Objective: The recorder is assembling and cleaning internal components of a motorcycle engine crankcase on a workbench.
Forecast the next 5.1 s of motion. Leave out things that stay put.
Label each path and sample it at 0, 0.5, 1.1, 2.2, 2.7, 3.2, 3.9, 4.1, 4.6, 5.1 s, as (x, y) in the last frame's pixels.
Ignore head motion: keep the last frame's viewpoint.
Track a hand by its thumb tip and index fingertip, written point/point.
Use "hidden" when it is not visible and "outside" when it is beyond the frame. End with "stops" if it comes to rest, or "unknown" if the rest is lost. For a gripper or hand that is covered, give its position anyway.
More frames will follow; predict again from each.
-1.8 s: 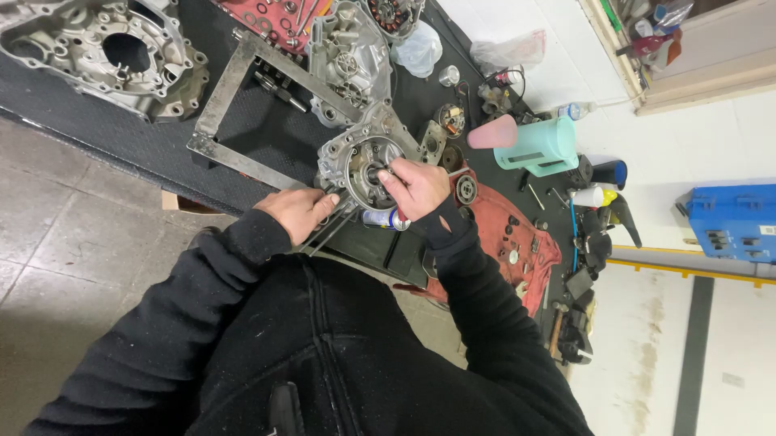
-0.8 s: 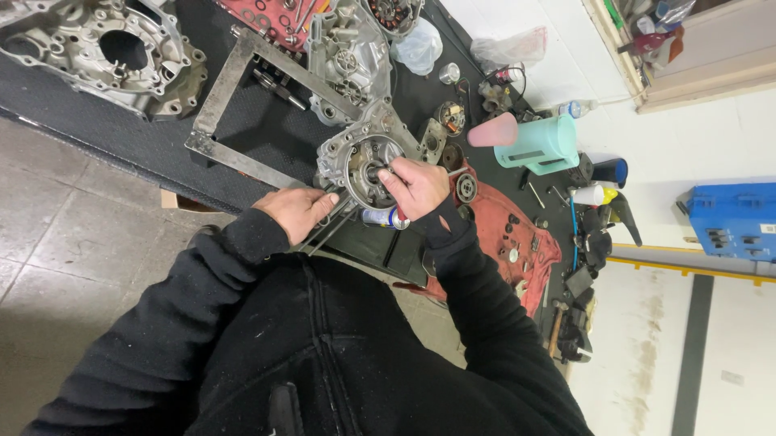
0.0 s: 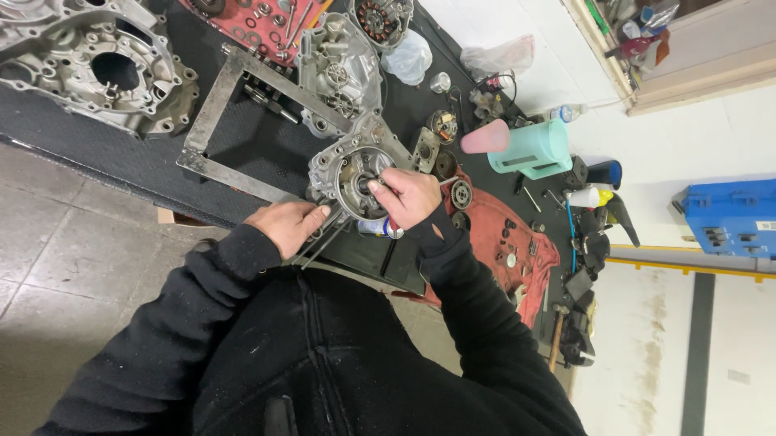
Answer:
crankcase half with round housing and studs: (359, 173) (360, 173) (322, 169) hidden hidden (264, 159) (354, 181) stops
red-handled screwdriver: (430, 187) (434, 187) (552, 311) (528, 311) (529, 308) (563, 290) hidden hidden hidden hidden
dark-handled screwdriver: hidden hidden hidden hidden hidden (588, 273) (467, 162) (450, 158) stops
left hand: (328, 209)/(317, 219) (326, 209)/(318, 213) (281, 206)/(269, 214) unknown
right hand: (370, 185)/(387, 191) (370, 186)/(386, 188) (577, 296)/(558, 283) (504, 285)/(511, 281) (509, 279)/(514, 279) (578, 268)/(585, 267) (400, 211)/(399, 187) (380, 207)/(378, 184) stops

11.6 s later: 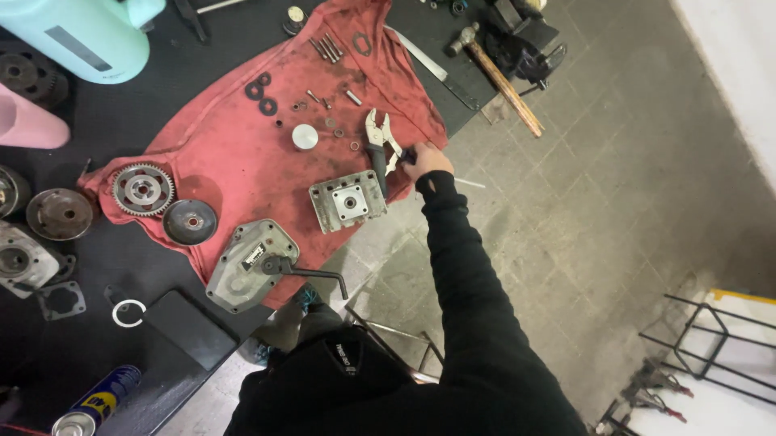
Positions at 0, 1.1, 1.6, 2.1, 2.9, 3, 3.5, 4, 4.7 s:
crankcase half with round housing and studs: hidden hidden hidden outside (39, 367) (39, 370) (63, 359) (57, 368) (61, 372)
red-handled screwdriver: hidden hidden (442, 132) (322, 219) outside outside outside outside outside
dark-handled screwdriver: (412, 157) (425, 138) hidden hidden hidden hidden hidden hidden hidden
right hand: (404, 164)/(413, 154) (413, 141)/(423, 131) (433, 123)/(437, 117) (304, 179)/(306, 167) outside outside outside outside outside

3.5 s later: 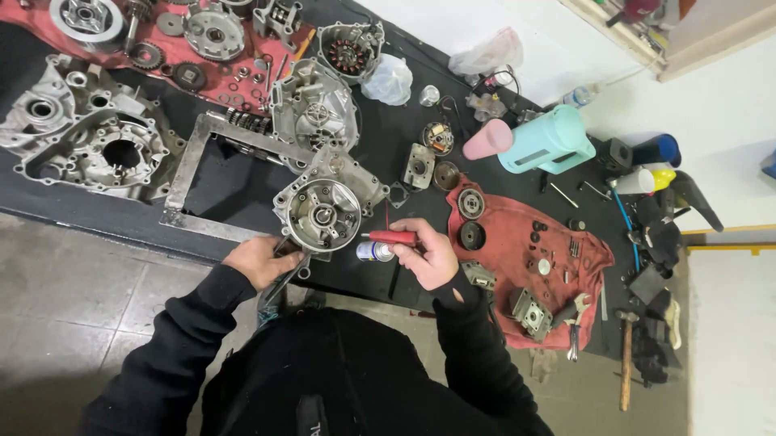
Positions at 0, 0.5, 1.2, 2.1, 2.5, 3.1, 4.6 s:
crankcase half with round housing and studs: (325, 206) (328, 207) (335, 213) (309, 209) (298, 210) (295, 206) (376, 192)
red-handled screwdriver: (393, 237) (373, 229) (368, 221) (407, 276) hidden hidden hidden
WD-40 spray can: (373, 251) (373, 251) (373, 251) (373, 251) (379, 249) (401, 143) (333, 159)
left hand: (299, 257)/(288, 254) (307, 258)/(281, 238) (312, 265)/(287, 237) (307, 265)/(281, 244) (301, 267)/(272, 242) (296, 265)/(271, 239) (50, 316)/(50, 310)
right hand: (396, 248)/(396, 229) (373, 241)/(372, 217) (367, 230)/(370, 208) (404, 278)/(406, 255) (372, 265)/(395, 232) (384, 152)/(407, 128) (324, 297)/(329, 295)

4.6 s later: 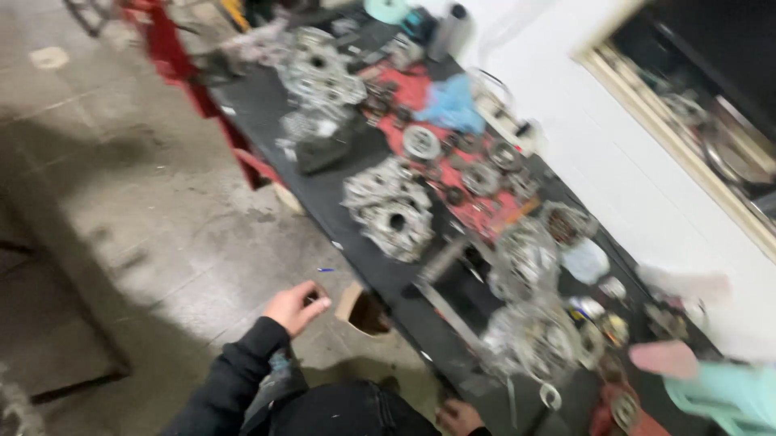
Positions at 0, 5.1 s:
right hand: (439, 406)/(441, 407) outside

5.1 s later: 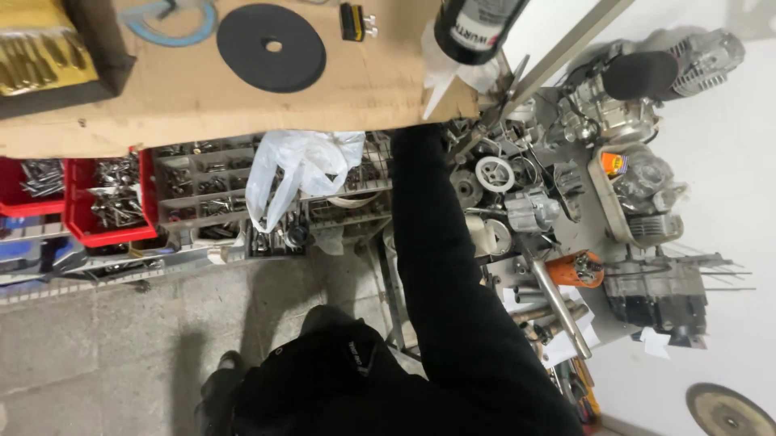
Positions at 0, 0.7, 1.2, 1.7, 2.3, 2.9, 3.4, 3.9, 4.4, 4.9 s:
small clear tray of washers: hidden hidden (407, 158) (343, 401) outside outside outside outside outside outside
right hand: (437, 98)/(426, 97) (430, 116)/(424, 116) (423, 171)/(418, 170) outside outside outside outside unknown

